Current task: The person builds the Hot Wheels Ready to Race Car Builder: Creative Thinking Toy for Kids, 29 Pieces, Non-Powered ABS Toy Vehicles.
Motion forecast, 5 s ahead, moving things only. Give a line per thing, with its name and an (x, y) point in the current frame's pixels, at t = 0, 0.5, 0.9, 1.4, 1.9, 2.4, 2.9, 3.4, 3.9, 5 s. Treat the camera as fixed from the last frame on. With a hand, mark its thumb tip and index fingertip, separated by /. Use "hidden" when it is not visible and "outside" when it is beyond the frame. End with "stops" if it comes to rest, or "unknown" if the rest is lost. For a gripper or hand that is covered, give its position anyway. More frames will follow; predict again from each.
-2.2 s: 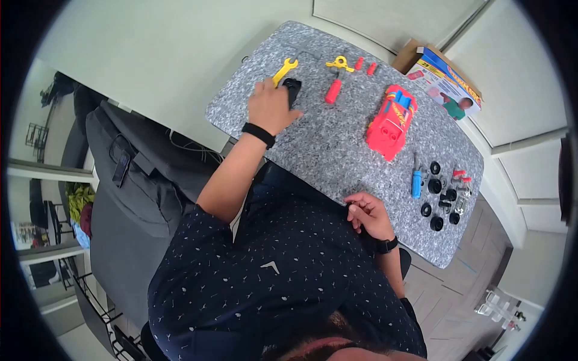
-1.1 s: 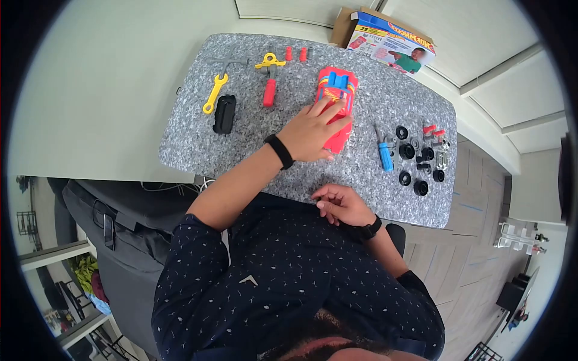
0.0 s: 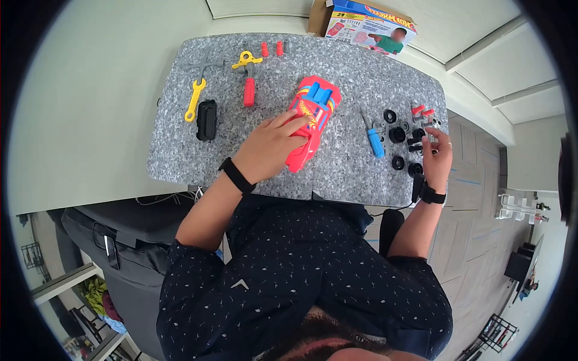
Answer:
red and yellow toy car body: (310, 119) (309, 118) (293, 120) (308, 111) (309, 143) (329, 152) (295, 125) (280, 124) (271, 125) (282, 127)
gray bumper plate: hidden hidden hidden hidden (370, 101) (333, 90) (287, 83) (265, 93) (252, 93) (273, 97)
left hand: (286, 154)/(303, 140) (293, 162)/(295, 131) (288, 151)/(296, 103) (297, 130)/(303, 100) (299, 116)/(306, 107) (341, 118)/(340, 108) (289, 109)/(277, 83) (265, 115)/(250, 87) (259, 114)/(246, 94) (279, 117)/(268, 99)
right hand: (425, 138)/(428, 129) (397, 135)/(399, 120) (386, 152)/(384, 137) (391, 145)/(389, 134) (381, 116)/(372, 99) (362, 112)/(345, 114) (426, 84)/(422, 74) (382, 133)/(383, 118) (425, 126)/(425, 117) (382, 118)/(381, 102)

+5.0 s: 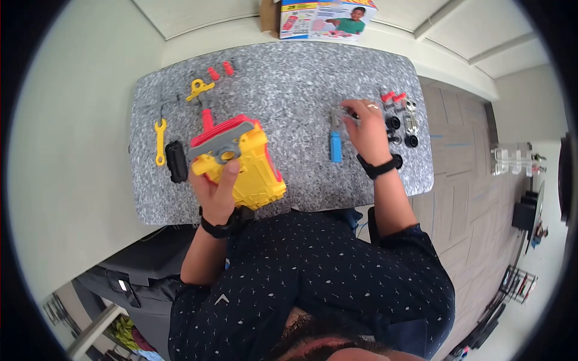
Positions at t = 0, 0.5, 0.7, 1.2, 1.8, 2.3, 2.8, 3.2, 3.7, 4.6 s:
red and yellow toy car body: (242, 164) (256, 166) (262, 166) (234, 155) (216, 141) (235, 143) (242, 148) (243, 150) (232, 152) (241, 147)
blue-handled screwdriver: (335, 141) (335, 141) (335, 141) (334, 138) (297, 146) (297, 167) (297, 178) (294, 176) (340, 166) (383, 161)
gray bumper plate: (222, 143) (258, 141) (261, 134) (217, 132) (224, 131) (252, 140) (261, 151) (259, 153) (176, 113) (193, 115)
gray screw: (345, 120) (273, 155) (269, 149) (230, 145) (235, 138) (254, 145) (260, 156) (258, 157) (181, 123) (197, 123)
left hand: (233, 163)/(219, 144) (266, 163)/(249, 141) (265, 164)/(249, 139) (232, 162)/(210, 139) (234, 155)/(206, 140) (249, 159)/(221, 133) (251, 161)/(233, 137) (254, 163)/(236, 140) (215, 157)/(197, 136) (244, 165)/(226, 138)
right hand: (348, 119)/(343, 104) (280, 161)/(275, 149) (281, 153)/(286, 151) (324, 148)/(340, 134) (307, 157)/(314, 149) (305, 159)/(300, 162) (293, 181)/(292, 183) (292, 175)/(287, 190) (321, 167)/(331, 161) (373, 162)/(380, 150)

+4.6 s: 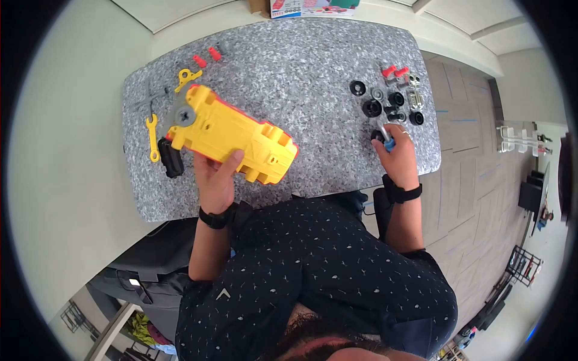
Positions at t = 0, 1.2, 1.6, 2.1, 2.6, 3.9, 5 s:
red and yellow toy car body: (232, 135) (232, 135) (236, 146) (249, 144) (227, 142) (226, 147) (232, 135)
blue-handled screwdriver: (387, 141) (374, 127) (326, 154) (329, 152) (362, 85) (288, 157) (292, 149)
large black wheel: (372, 107) (340, 112) (293, 146) (282, 160) (262, 145) (263, 148) (266, 142)
black wheel rim ring: (358, 88) (358, 88) (358, 88) (358, 88) (357, 89) (266, 147) (270, 142)
left hand: (236, 154)/(215, 127) (231, 158)/(218, 130) (243, 168)/(217, 134) (236, 163)/(233, 131) (224, 152)/(219, 130) (248, 150)/(240, 132) (256, 178)/(247, 164)
right hand: (377, 142)/(383, 129) (341, 131)/(342, 104) (295, 170)/(297, 131) (306, 154)/(302, 129) (354, 99)/(361, 79) (268, 159)/(272, 139) (274, 159)/(267, 132)

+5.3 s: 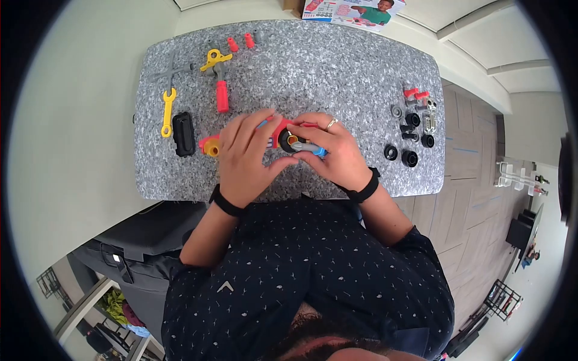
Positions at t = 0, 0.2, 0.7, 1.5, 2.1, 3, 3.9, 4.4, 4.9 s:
blue-handled screwdriver: (315, 151) (318, 152) (310, 145) (425, 123) (354, 131) (329, 132) (302, 135) (298, 137) (293, 133)
black screw: (406, 128) (406, 128) (406, 128) (407, 128) (306, 123) (292, 141) hidden hidden hidden
left hand: (293, 158)/(280, 121) (291, 158)/(289, 122) (288, 154)/(286, 125) (297, 157)/(288, 123) (304, 165)/(293, 118) (305, 159)/(290, 117) (292, 150)/(291, 128) (292, 149)/(294, 111) (289, 148)/(292, 117)
right hand: (298, 156)/(291, 128) (302, 158)/(294, 131) (291, 156)/(297, 132) (414, 127)/(421, 115) (317, 136)/(326, 126) (337, 148)/(326, 123) (301, 149)/(299, 120) (290, 156)/(285, 122) (285, 154)/(275, 122)

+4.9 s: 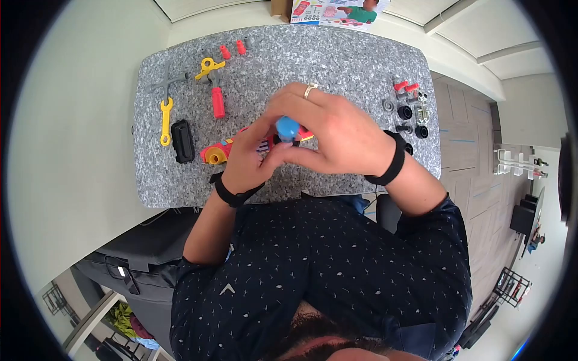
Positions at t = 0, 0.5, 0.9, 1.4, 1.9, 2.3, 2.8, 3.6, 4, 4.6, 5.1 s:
red and yellow toy car body: (259, 144) (261, 141) (311, 112) (312, 127) (313, 129) (309, 135) (313, 126) (315, 124) (312, 125) stops
blue-handled screwdriver: (287, 128) (385, 112) (433, 138) (427, 150) (340, 159) (373, 148) (437, 134) (391, 138) (312, 137) stops
large black wheel: (408, 149) (408, 149) (408, 149) (417, 145) (308, 147) (288, 151) (287, 140) stops
black wheel rim ring: (387, 145) (387, 145) (387, 145) (387, 145) (387, 145) (387, 145) (387, 145) (373, 135) (295, 145) (290, 140) (290, 139)
left hand: (285, 146)/(286, 116) (303, 155)/(302, 120) (298, 127)/(311, 81) (268, 152)/(264, 128) (279, 159)/(270, 139) (270, 157)/(268, 139) (277, 154)/(275, 125) (292, 156)/(287, 121) (294, 161)/(288, 122) (291, 156)/(285, 122) (291, 154)/(286, 121)
right hand: (281, 149)/(270, 118) (369, 119)/(375, 101) (418, 139)/(428, 131) (411, 152)/(414, 134) (309, 170)/(311, 135) (345, 145)/(353, 125) (429, 137)/(432, 126) (374, 139)/(376, 129) (302, 141)/(295, 130) (294, 155)/(291, 129) (291, 156)/(297, 130)

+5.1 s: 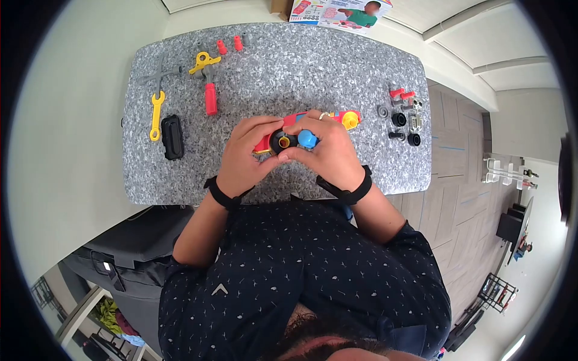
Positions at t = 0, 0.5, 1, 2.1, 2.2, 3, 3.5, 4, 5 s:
blue-handled screwdriver: (307, 139) (338, 141) (412, 135) (338, 123) (341, 127) (300, 136) (301, 137) stops
black screw: (395, 135) (395, 135) (396, 135) (286, 137) (288, 140) hidden hidden hidden hidden
left hand: (283, 157)/(281, 123) (284, 161)/(284, 123) (290, 164)/(287, 122) (284, 145)/(296, 118) (286, 150)/(298, 121) (290, 147)/(286, 121) (286, 149)/(292, 125) (295, 159)/(296, 130) (291, 162)/(299, 127)
right hand: (284, 159)/(291, 133) (307, 148)/(308, 124) (398, 136)/(406, 128) (321, 118)/(310, 113) (350, 111)/(323, 102) (302, 144)/(283, 115) (286, 164)/(278, 118) (286, 163)/(274, 116) (290, 157)/(282, 110)

